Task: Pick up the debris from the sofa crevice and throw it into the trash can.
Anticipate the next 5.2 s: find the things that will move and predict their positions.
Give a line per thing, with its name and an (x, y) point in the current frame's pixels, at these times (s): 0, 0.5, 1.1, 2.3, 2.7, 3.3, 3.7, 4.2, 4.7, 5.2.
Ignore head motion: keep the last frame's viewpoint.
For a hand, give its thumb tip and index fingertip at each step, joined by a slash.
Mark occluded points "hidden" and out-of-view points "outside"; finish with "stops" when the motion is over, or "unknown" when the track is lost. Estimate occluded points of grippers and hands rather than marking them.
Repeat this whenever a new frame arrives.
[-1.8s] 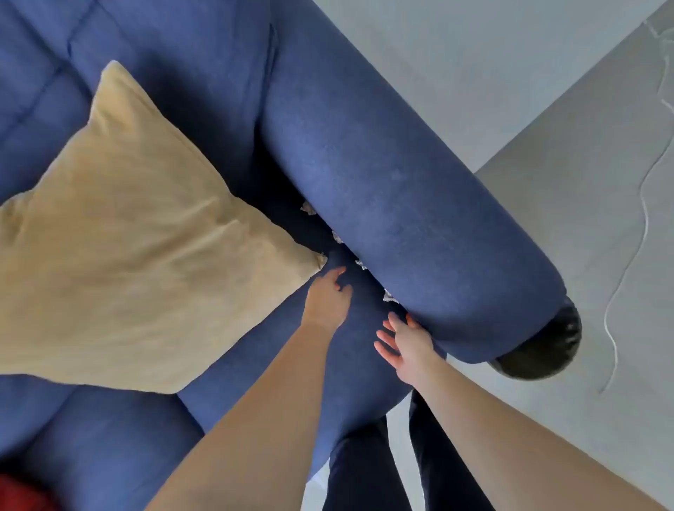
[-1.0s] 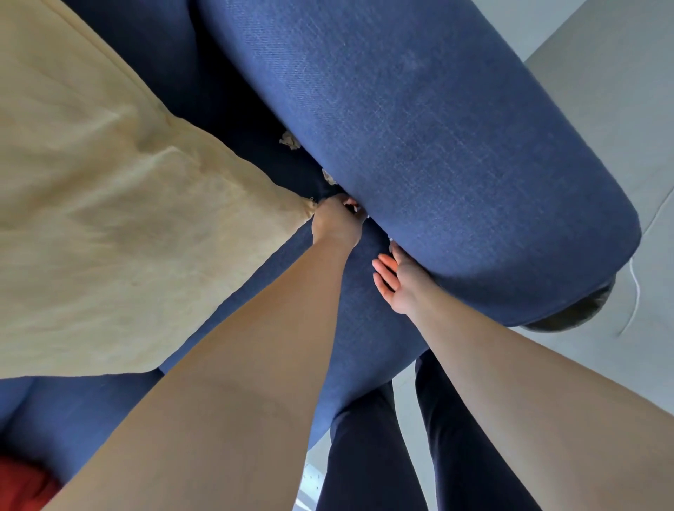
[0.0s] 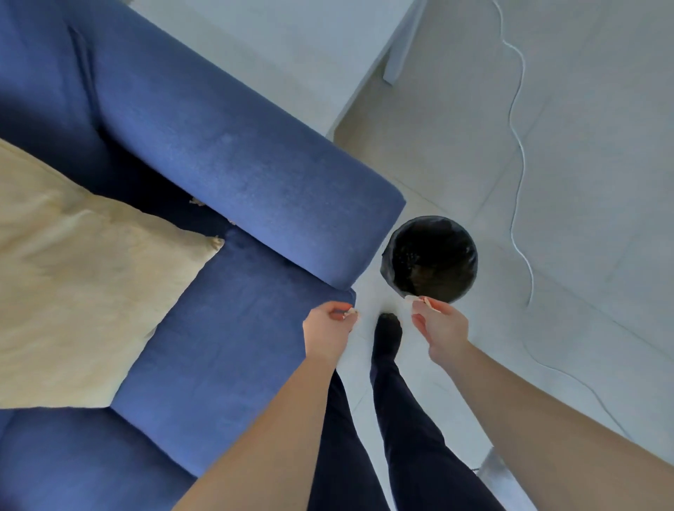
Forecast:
crumpled paper scrap: (350, 312) (448, 287) hidden hidden hidden hidden hidden hidden hidden hidden
crumpled paper scrap: (412, 299) (460, 264) hidden hidden hidden hidden hidden hidden hidden hidden
crumpled paper scrap: (197, 201) (197, 201) (197, 201) (197, 201) (197, 201) (197, 200) (209, 223) (287, 298) (416, 296) hidden
crumpled paper scrap: (231, 222) (231, 222) (231, 222) (231, 222) (231, 222) (229, 215) (240, 245) (343, 298) (458, 281) hidden
left hand: (355, 312)/(352, 310) (446, 293)/(434, 284) (403, 303)/(399, 293) (188, 216)/(184, 207) (196, 201)/(194, 197) (199, 203)/(195, 201) (211, 225)/(211, 221) (292, 293)/(288, 297) (420, 294)/(413, 294) (418, 302)/(405, 290)
right hand: (412, 302)/(419, 300) (476, 278)/(487, 273) (463, 275)/(465, 267) (216, 233)/(237, 230) (223, 233)/(201, 233) (224, 219)/(219, 225) (229, 248)/(235, 251) (341, 301)/(345, 309) (460, 281)/(465, 285) (461, 284)/(464, 274)

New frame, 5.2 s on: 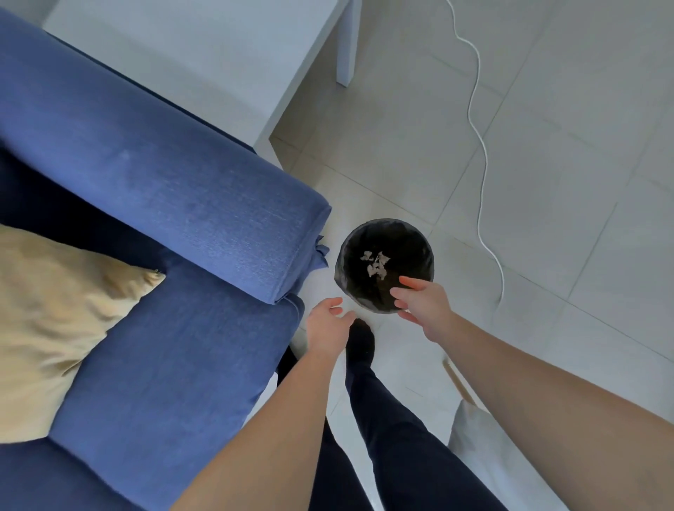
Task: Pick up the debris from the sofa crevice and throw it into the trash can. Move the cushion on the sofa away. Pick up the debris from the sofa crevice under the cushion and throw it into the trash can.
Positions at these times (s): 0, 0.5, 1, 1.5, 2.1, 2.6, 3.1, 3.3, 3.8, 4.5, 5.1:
yellow cushion: (47, 321) (47, 321) (47, 321) (47, 321) (63, 275) (55, 309) (139, 370) (138, 364) (110, 377) stops
left hand: (351, 312)/(341, 300) (274, 328)/(264, 315) (95, 377)/(94, 361) outside outside outside outside/(5, 507) outside outside outside outside/(4, 335)
right hand: (393, 290)/(401, 279) (355, 266)/(357, 245) (164, 297)/(171, 262) outside outside outside (17, 366)/(42, 343) (48, 346)/(87, 320) (28, 322)/(41, 275) (2, 322)/(18, 298) outside/(3, 315)

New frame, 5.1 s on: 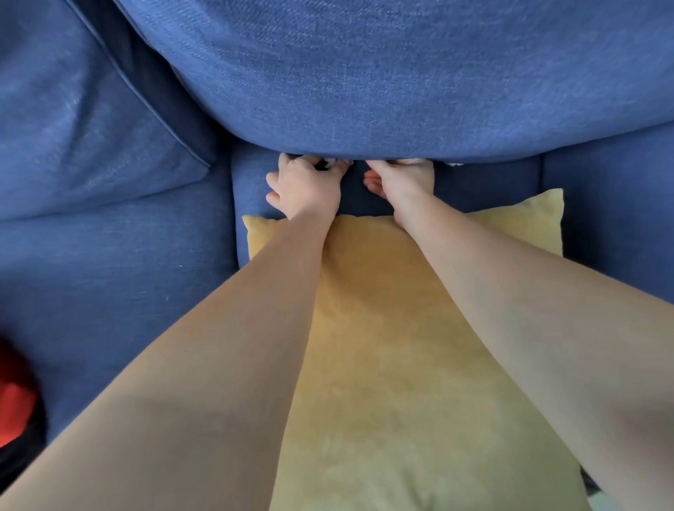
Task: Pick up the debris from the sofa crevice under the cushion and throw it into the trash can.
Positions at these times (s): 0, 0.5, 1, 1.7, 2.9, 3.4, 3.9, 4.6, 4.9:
crumpled paper scrap: (327, 162) (336, 168) (462, 270) outside hidden hidden hidden hidden hidden
crumpled paper scrap: (384, 171) (385, 173) (556, 274) outside hidden hidden hidden hidden hidden
left hand: (345, 154)/(336, 170) (343, 171)/(331, 175) (483, 275)/(469, 271) outside outside outside (617, 424)/(596, 383) (425, 176)/(408, 167) (428, 158)/(409, 167)
right hand: (366, 157)/(376, 165) (382, 177)/(388, 175) (562, 285)/(560, 275) outside outside outside outside (477, 184)/(490, 175) (448, 168)/(454, 172)

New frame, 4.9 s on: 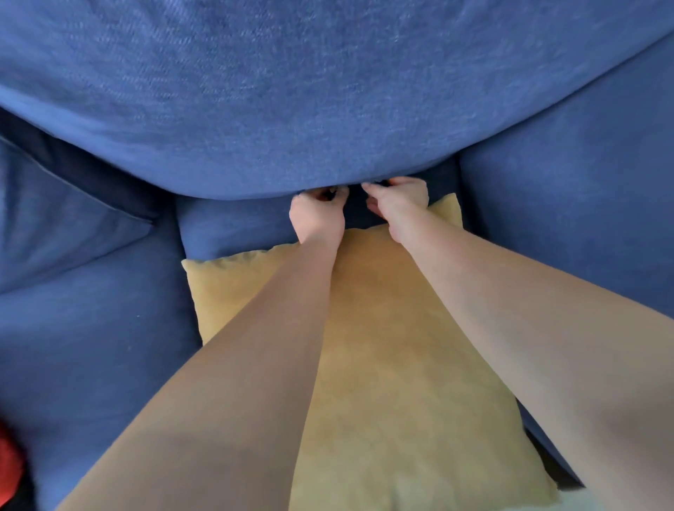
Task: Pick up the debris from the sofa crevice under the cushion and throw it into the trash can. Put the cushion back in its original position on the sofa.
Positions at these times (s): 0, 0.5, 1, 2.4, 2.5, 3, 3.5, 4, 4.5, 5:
crumpled paper scrap: (332, 191) (333, 192) (378, 211) outside outside (611, 494) hidden hidden hidden hidden
crumpled paper scrap: (383, 185) (398, 189) (417, 194) outside outside outside hidden hidden hidden hidden
left hand: (344, 183)/(333, 192) (346, 187)/(338, 194) (381, 211)/(376, 208) outside outside (613, 503)/(600, 482) outside/(617, 502) outside outside (302, 473)/(261, 425)
right hand: (362, 188)/(369, 191) (360, 186)/(374, 186) (430, 199)/(434, 196) outside outside outside outside outside outside (522, 438)/(546, 378)

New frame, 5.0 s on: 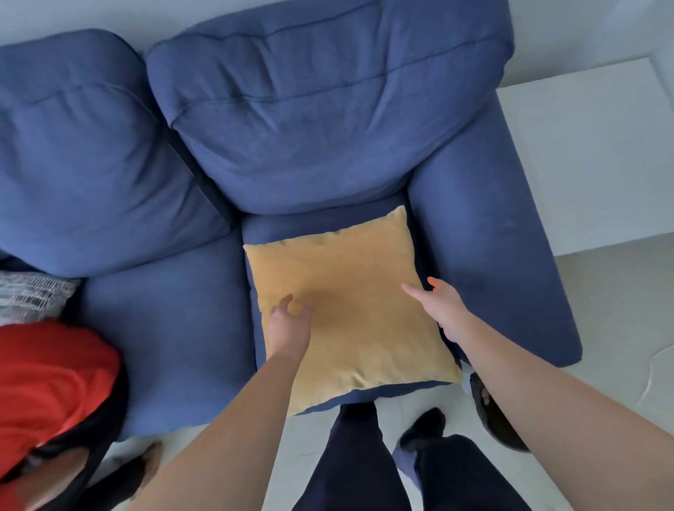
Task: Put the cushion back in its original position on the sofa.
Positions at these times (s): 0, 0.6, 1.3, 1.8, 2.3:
yellow cushion: (345, 308) (347, 307) (347, 307) (334, 233) (323, 184)
left hand: (308, 300)/(289, 291) (281, 286)/(255, 303) (290, 294)/(278, 305) (276, 252)/(261, 253) (268, 208)/(250, 204)
right hand: (402, 280)/(430, 275) (368, 258)/(395, 258) (373, 268)/(394, 264) (373, 220)/(395, 200) (357, 184)/(382, 165)

